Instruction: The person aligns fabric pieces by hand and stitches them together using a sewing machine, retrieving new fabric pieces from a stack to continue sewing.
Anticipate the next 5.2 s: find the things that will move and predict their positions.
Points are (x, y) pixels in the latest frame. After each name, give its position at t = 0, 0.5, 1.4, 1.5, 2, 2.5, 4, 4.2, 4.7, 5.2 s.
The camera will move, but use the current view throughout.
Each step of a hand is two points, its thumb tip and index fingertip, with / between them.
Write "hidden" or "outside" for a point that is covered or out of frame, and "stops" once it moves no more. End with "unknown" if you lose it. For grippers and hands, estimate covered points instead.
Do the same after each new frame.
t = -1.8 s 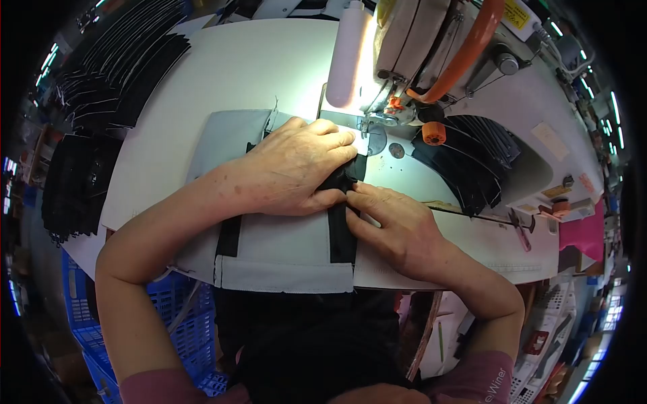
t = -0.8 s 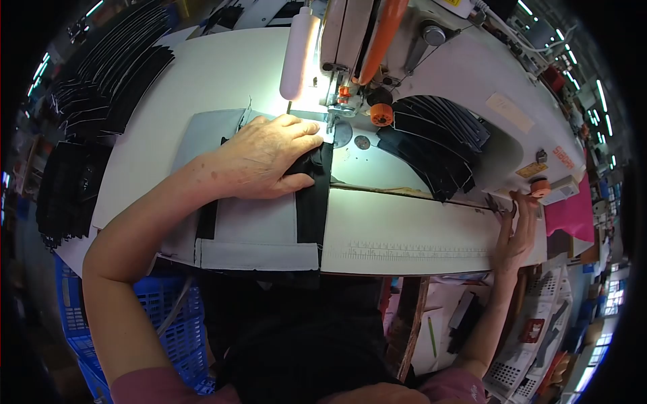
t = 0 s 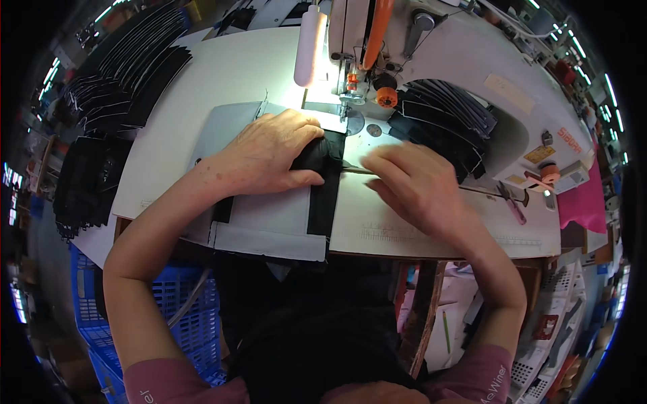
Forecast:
gray fabric assembly with black trim: (265, 188) (261, 190) (266, 186) (265, 185) (264, 190) (265, 185) (276, 174) stops
left hand: (313, 174)/(318, 138) (311, 199)/(320, 162) (309, 132)/(310, 123) (312, 155)/(312, 140) (296, 175)/(309, 137) (303, 209)/(314, 177) (321, 132)/(328, 125) (322, 131)/(329, 123) (326, 144)/(334, 126) (310, 170)/(328, 145)
right hand: (378, 180)/(373, 168) (350, 144)/(352, 139) (354, 148)/(343, 129) (356, 148)/(344, 130) (356, 148)/(344, 132) (357, 148)/(346, 132) (387, 168)/(373, 151) (512, 173)/(515, 153) (507, 197)/(513, 174) (345, 215)/(335, 203)

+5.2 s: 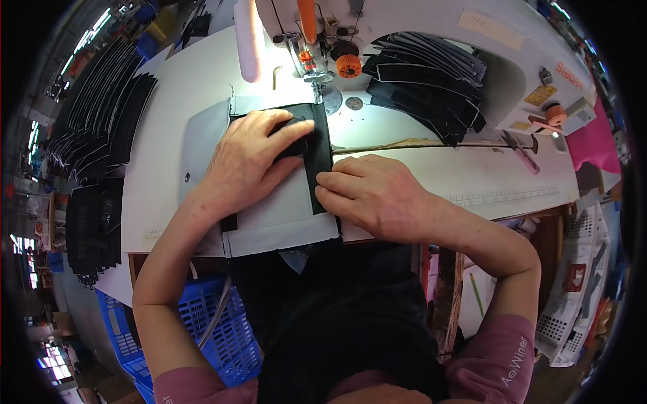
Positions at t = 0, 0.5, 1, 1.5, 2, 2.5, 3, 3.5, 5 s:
gray fabric assembly with black trim: (259, 174) (252, 169) (251, 131) (250, 114) (234, 98) (235, 104) (237, 117) (237, 120) (243, 108)
left hand: (294, 163)/(305, 132) (291, 156)/(313, 143) (286, 103)/(283, 88) (286, 110)/(285, 90) (295, 140)/(287, 114) (303, 101)/(283, 77) (283, 162)/(277, 156) (290, 146)/(293, 144) (304, 136)/(306, 134)
right hand: (339, 203)/(325, 192) (347, 199)/(325, 185) (341, 141)/(325, 130) (343, 131)/(330, 123) (343, 122)/(343, 121) (340, 124)/(341, 125) (345, 138)/(333, 138) (348, 143)/(330, 140) (353, 130)/(337, 125)

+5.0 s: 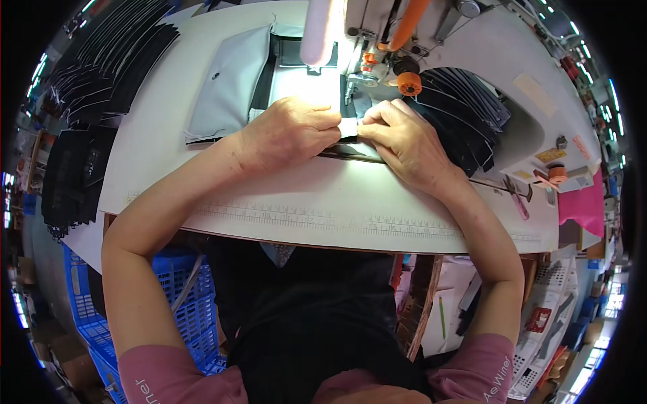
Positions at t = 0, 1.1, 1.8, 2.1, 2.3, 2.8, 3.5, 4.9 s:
gray fabric assembly with black trim: (275, 87) (274, 85) (276, 60) (278, 60) (288, 64) (250, 68) hidden hidden
left hand: (331, 133)/(334, 132) (323, 134)/(328, 135) (323, 97)/(326, 97) (316, 95)/(324, 94) (270, 55)/(274, 43) (211, 47)/(214, 50) outside (67, 66)/(63, 57)
right hand: (378, 140)/(364, 132) (382, 145)/(356, 132) (381, 137)/(361, 117) (384, 144)/(362, 126) (377, 149)/(361, 139) (364, 163)/(364, 162) (361, 177)/(364, 178) (297, 311)/(291, 309)

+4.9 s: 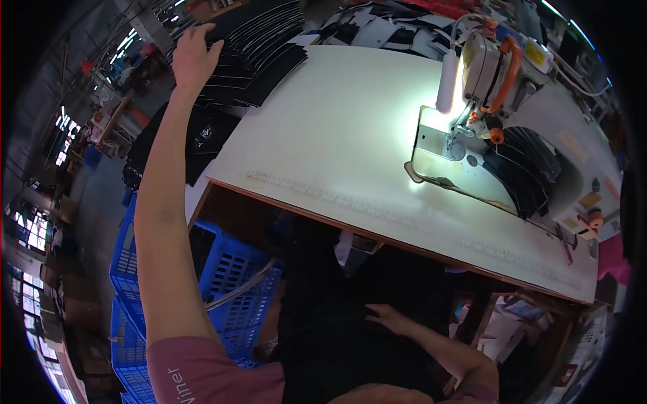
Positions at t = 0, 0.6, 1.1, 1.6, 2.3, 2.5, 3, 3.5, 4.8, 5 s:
large black fabric panel with snaps: (241, 18) (271, 47) (322, 150) (308, 148) (314, 161) (317, 160) (314, 158) (348, 177) (368, 199) (369, 198)
black pocket piece with gray lining: (177, 139) (177, 139) (177, 139) (177, 139) (177, 139) (176, 143) (178, 136) (292, 179) (387, 221) (389, 223)
left hand: (214, 40)/(210, 30) (309, 85)/(308, 81) (331, 160)/(335, 136) (332, 135)/(323, 121) (149, 169)/(151, 179) (152, 168)/(152, 177) (154, 158)/(151, 158) (291, 137)/(290, 127) (426, 160)/(426, 159) (424, 166)/(427, 165)
right hand: (363, 321)/(357, 319) (385, 315)/(378, 302) (450, 253)/(440, 238) (431, 219)/(420, 204) (392, 195)/(383, 183) (398, 195)/(390, 180) (358, 239)/(351, 225) (406, 241)/(396, 223) (451, 207)/(443, 187) (451, 206)/(443, 186)

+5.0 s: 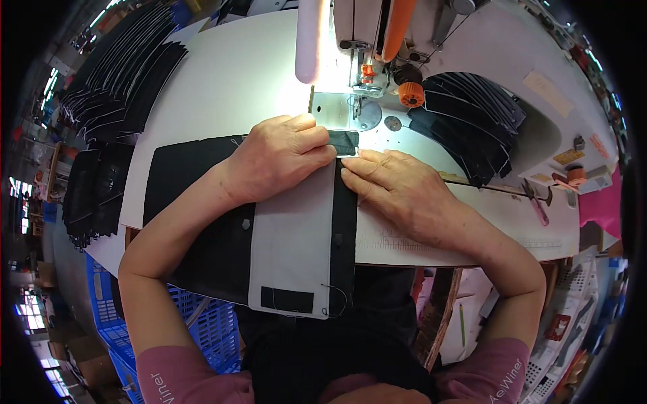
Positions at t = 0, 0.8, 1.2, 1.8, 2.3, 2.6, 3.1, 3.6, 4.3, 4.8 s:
large black fabric panel with snaps: (251, 220) (253, 217) (251, 218) (251, 218) (252, 215) (252, 217) (253, 207) (253, 188) (250, 186) (255, 188)
black pocket piece with gray lining: (298, 227) (298, 227) (298, 227) (298, 227) (302, 224) (303, 225) (309, 210) (310, 191) (308, 185) (312, 184)
left hand: (318, 153)/(323, 151) (328, 138)/(328, 138) (326, 137)/(327, 137) (328, 143)/(330, 141) (322, 132)/(318, 131) (322, 133)/(316, 132) (328, 122)/(323, 121) (333, 110)/(330, 105) (336, 144)/(345, 133) (341, 134)/(346, 121)
right hand: (365, 199)/(347, 175) (369, 185)/(356, 155) (370, 186)/(353, 158) (371, 189)/(354, 159) (370, 190)/(355, 156) (369, 195)/(354, 158) (368, 187)/(358, 148) (367, 173)/(360, 134) (541, 199)/(553, 177) (533, 208)/(545, 187)

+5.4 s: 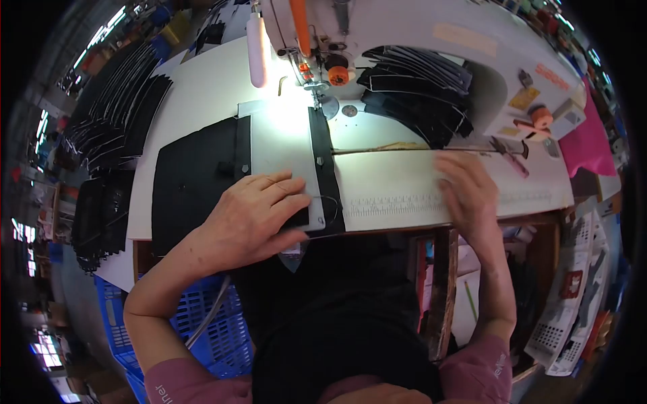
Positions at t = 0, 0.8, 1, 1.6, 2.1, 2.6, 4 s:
large black fabric panel with snaps: (241, 182) (238, 208) (242, 198) (243, 185) (235, 157) (224, 131) (221, 125)
black pocket piece with gray lining: (285, 167) (291, 159) (291, 173) (287, 173) (282, 142) (278, 109) (277, 90)
left hand: (302, 222)/(305, 197) (268, 188)/(280, 177) (295, 219)/(307, 213) (296, 201)/(301, 184) (298, 159)/(305, 135) (299, 118)/(300, 102) (305, 126)/(291, 121)
right hand: (441, 182)/(438, 162) (317, 211)/(320, 228) (353, 243)/(357, 241) (348, 221)/(343, 212) (346, 186)/(332, 178) (335, 140)/(323, 136) (332, 119)/(326, 114)

